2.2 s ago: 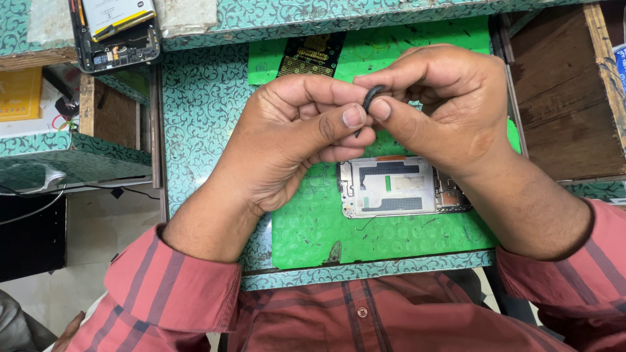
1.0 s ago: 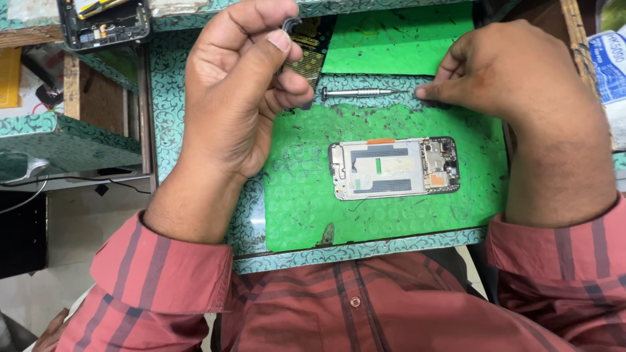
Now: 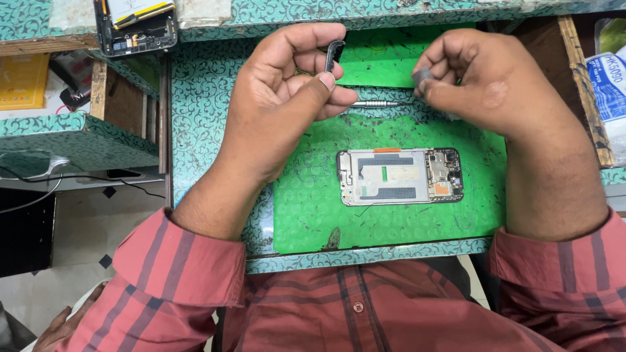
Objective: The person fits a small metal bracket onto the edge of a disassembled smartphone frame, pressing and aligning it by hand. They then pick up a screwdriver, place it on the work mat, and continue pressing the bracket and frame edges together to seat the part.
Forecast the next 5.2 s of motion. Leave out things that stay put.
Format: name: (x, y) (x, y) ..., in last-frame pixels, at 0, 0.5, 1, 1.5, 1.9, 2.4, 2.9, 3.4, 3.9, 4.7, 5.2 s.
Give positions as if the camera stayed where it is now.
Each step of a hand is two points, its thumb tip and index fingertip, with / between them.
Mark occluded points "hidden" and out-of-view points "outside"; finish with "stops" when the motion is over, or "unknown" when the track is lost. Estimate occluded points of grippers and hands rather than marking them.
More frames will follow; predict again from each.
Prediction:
small dark curved bracket: (332, 55) (346, 54) (365, 60) (369, 66) (369, 64) (362, 68) (363, 77) (362, 86) (359, 79) stops
thin metal razor blade: (423, 77) (404, 45) (380, 46) (376, 45) (378, 47) (368, 51) (367, 59) (366, 69) (374, 64) (366, 71) (365, 76)
left hand: (332, 78)/(337, 29) (346, 72)/(351, 28) (365, 78)/(369, 39) (370, 83)/(374, 37) (372, 73)/(371, 42) (359, 77)/(367, 48) (358, 86)/(368, 54) (359, 97)/(363, 63) (356, 98)/(359, 59) (359, 95)/(361, 67) (358, 98)/(361, 68)
right hand: (425, 89)/(418, 75) (399, 55)/(392, 37) (387, 57)/(398, 29) (386, 54)/(393, 35) (387, 52)/(391, 37) (380, 57)/(383, 46) (379, 64)/(381, 54) (378, 70)/(378, 59) (381, 65)/(384, 51) (375, 72)/(375, 62) (374, 73)/(374, 65)

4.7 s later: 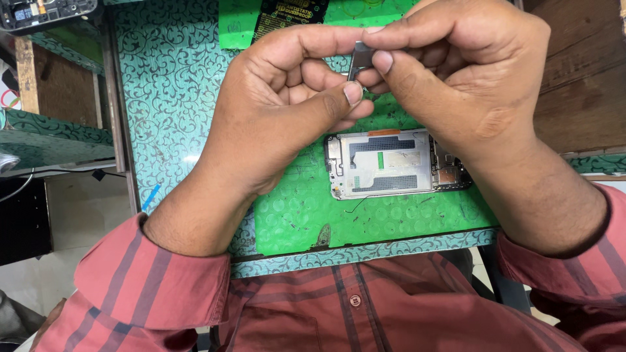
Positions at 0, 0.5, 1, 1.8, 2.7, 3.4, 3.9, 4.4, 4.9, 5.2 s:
small dark curved bracket: (353, 66) (351, 72) (347, 77) (346, 67) (333, 63) (339, 69) (347, 69) (346, 67) (342, 69) (340, 75)
thin metal razor blade: (365, 57) (363, 65) (365, 70) (398, 22) (410, 17) (364, 47) (367, 43) (368, 49) (364, 51) (355, 66)
left hand: (354, 91)/(356, 44) (352, 96)/(358, 46) (349, 102)/(354, 50) (342, 99)/(354, 39) (332, 98)/(340, 46) (343, 97)/(343, 45) (345, 101)/(347, 48) (345, 95)/(351, 50) (340, 93)/(349, 57) (339, 96)/(345, 63)
right hand: (380, 52)/(380, 35) (379, 54)/(378, 42) (380, 61)/(381, 47) (422, 36)/(415, 19) (408, 33)/(418, 25) (366, 59)/(376, 24) (371, 53)/(380, 28) (374, 56)/(381, 34) (380, 75)/(380, 57) (375, 82)/(370, 65)

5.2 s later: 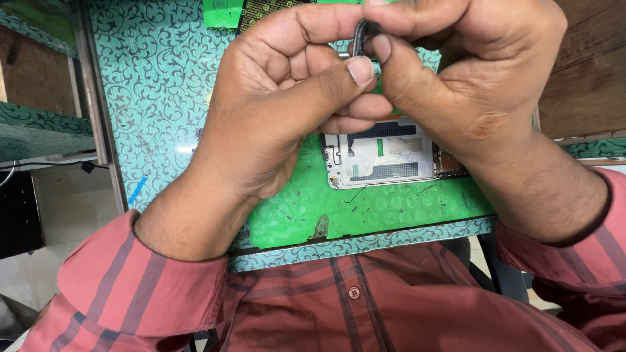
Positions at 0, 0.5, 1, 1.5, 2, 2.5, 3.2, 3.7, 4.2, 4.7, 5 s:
small dark curved bracket: (358, 39) (362, 39) (358, 52) (359, 39) (349, 51) (346, 40) (342, 40) (338, 40) hidden hidden hidden
thin metal razor blade: (373, 29) (387, 15) (367, 48) (376, 28) (380, 22) (385, 15) (375, 22) (402, 14) hidden hidden hidden
disassembled smartphone frame: (397, 151) (397, 151) (397, 151) (397, 151) (397, 151) (397, 151) (397, 151) (397, 151) (397, 151) (407, 163) (405, 141)
left hand: (357, 64)/(363, 24) (358, 67)/(367, 32) (362, 68)/(377, 21) (361, 65)/(365, 36) (356, 77)/(356, 34) (356, 70)/(361, 8) (352, 76)/(344, 34) (349, 67)/(340, 21) (306, 75)/(299, 103) (292, 91)/(295, 105) (297, 90)/(296, 107)
right hand: (396, 48)/(391, 28) (395, 40)/(403, 25) (385, 53)/(384, 40) (404, 34)/(405, 15) (405, 41)/(407, 22) (406, 45)/(406, 25) (398, 53)/(404, 33) (436, 27)/(444, 2) (399, 90)/(407, 72) (385, 197)/(392, 173) (398, 167)/(404, 148)

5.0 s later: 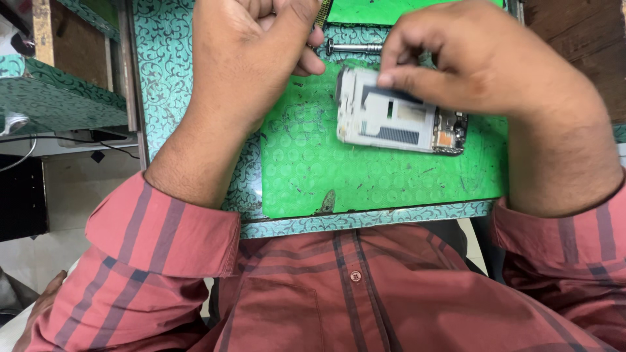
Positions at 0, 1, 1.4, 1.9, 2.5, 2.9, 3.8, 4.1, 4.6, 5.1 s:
small dark curved bracket: hidden outside outside outside (342, 14) (343, 19) (340, 27) (339, 27) (348, 22) (349, 22)
disassembled smartphone frame: (401, 111) (407, 59) (411, 48) (405, 45) (399, 46) (398, 46) (397, 50) (396, 50) (403, 49) (404, 48)
left hand: outside/(314, 16) outside outside outside outside (344, 2)/outside (340, 10)/outside (341, 9)/outside (352, 4)/outside (354, 0)/outside
right hand: (387, 84)/(392, 70) (432, 5)/(427, 12) outside outside outside outside outside outside outside outside

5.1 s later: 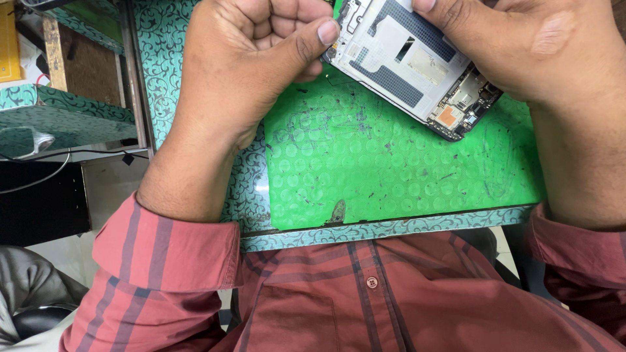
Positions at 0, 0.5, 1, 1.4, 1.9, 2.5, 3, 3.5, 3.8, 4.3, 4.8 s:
small dark curved bracket: (327, 54) (325, 36) (335, 1) outside outside outside (586, 175) (593, 132) (611, 103) outside outside
disassembled smartphone frame: (415, 58) (410, 55) (404, 39) (408, 42) (437, 13) outside (625, 155) outside outside outside outside
left hand: (331, 28)/(326, 16) (311, 8)/(318, 12) (322, 18)/outside (343, 9)/outside outside (448, 48)/outside (539, 201)/(583, 152) (565, 158)/(578, 108) (574, 146)/(618, 79) (585, 143)/outside unknown
right hand: outside/(434, 13) outside/(436, 6) outside outside outside (511, 12)/outside (532, 148)/(603, 109) (539, 118)/(603, 80) outside/(625, 42) outside outside

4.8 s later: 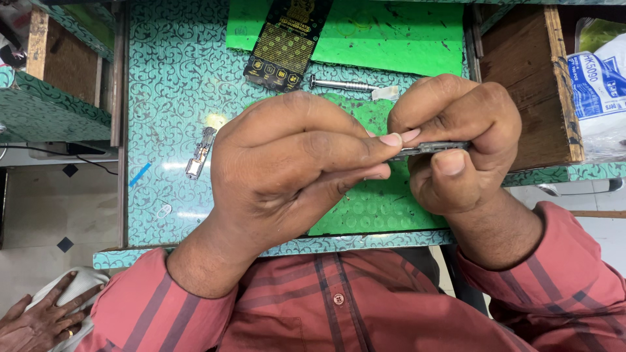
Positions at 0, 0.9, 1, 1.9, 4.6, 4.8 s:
small dark curved bracket: (398, 154) (391, 168) (392, 167) (384, 166) hidden hidden
disassembled smartphone frame: (421, 149) (419, 162) (420, 161) (412, 162) (424, 133) (429, 137)
left hand: (394, 174)/(392, 150) (383, 183)/(385, 161) (386, 186)/(385, 159) (378, 181)/(369, 156) unknown
right hand: (444, 161)/(426, 129) (440, 172)/(429, 137) (442, 172)/(430, 138) (434, 171)/(427, 138) (457, 78)/(489, 73) (459, 71)/(476, 65)

